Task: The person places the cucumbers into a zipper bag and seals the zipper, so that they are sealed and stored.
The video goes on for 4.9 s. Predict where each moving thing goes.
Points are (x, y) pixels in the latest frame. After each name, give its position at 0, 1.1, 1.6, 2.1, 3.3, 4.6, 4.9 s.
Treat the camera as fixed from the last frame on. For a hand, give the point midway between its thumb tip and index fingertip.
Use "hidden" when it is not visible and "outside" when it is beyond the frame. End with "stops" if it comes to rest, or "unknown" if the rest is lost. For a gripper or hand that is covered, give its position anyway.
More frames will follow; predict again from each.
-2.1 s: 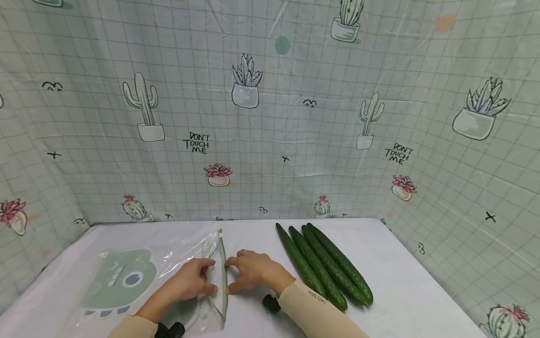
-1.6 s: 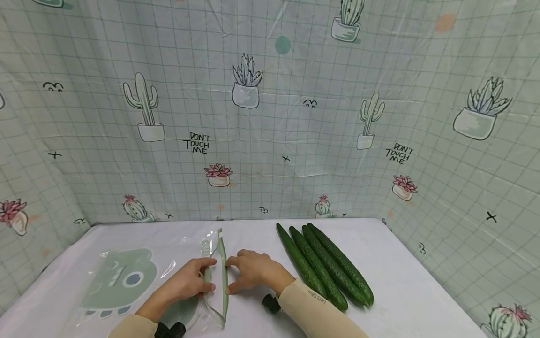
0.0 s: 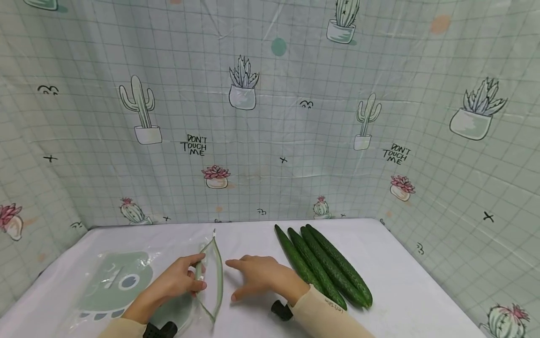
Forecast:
long green cucumber: (297, 263) (297, 263) (289, 265) (286, 266) (255, 283) (227, 302) (208, 300)
right hand: (231, 278) (290, 274) (287, 277) (290, 275) (275, 289) (251, 302) (237, 300)

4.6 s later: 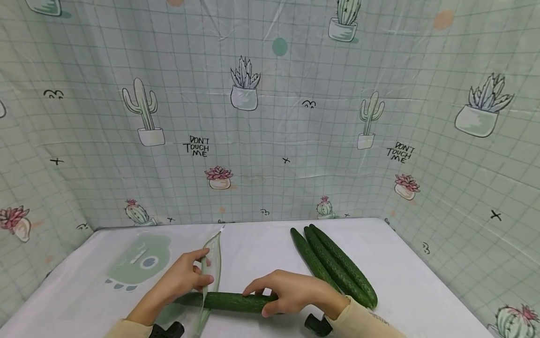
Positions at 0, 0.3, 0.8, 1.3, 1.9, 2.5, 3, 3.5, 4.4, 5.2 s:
long green cucumber: (230, 302) (212, 301) (208, 305) (204, 305) (184, 297) (174, 299) (171, 304) (168, 304) (156, 308) (146, 309)
right hand: (255, 302) (240, 300) (246, 304) (247, 298) (232, 291) (222, 292) (225, 297) (221, 296) (219, 297) (215, 298)

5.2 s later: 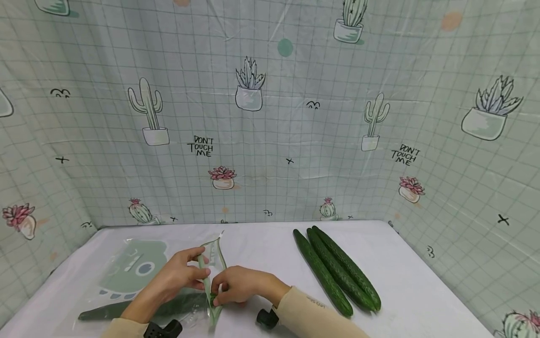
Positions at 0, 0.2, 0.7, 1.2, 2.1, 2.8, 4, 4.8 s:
long green cucumber: (321, 272) (321, 272) (321, 272) (321, 272) (321, 272) (321, 272) (319, 271) (303, 268)
right hand: (218, 298) (220, 297) (218, 298) (219, 297) (296, 274) (320, 274) (318, 277) (310, 272)

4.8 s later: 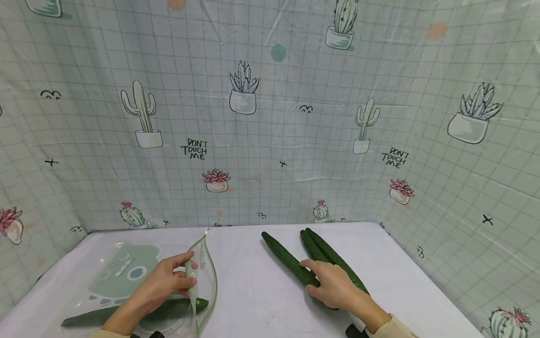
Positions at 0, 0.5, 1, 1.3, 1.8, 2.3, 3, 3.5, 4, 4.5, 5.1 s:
long green cucumber: (297, 269) (283, 268) (262, 273) (258, 268) (253, 281) (226, 287) (193, 291) (194, 290) (195, 289) (177, 290) (163, 291)
right hand: (303, 274) (297, 274) (283, 276) (279, 274) (278, 282) (253, 284) (223, 287) (237, 287) (240, 286) (224, 285) (210, 284)

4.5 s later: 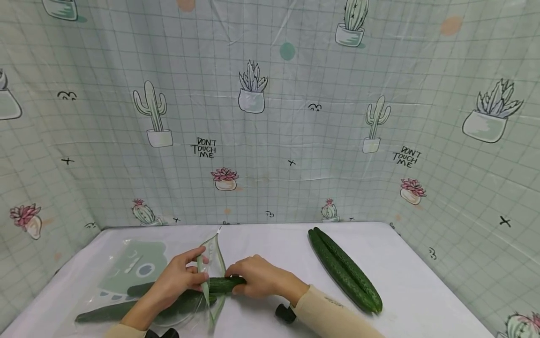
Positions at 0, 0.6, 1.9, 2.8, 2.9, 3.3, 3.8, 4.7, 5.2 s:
long green cucumber: (187, 286) (173, 287) (164, 289) (153, 290) stops
right hand: (232, 283) (219, 282) (226, 283) (220, 285) (219, 285) (220, 284) (254, 278) (320, 266) (329, 267)

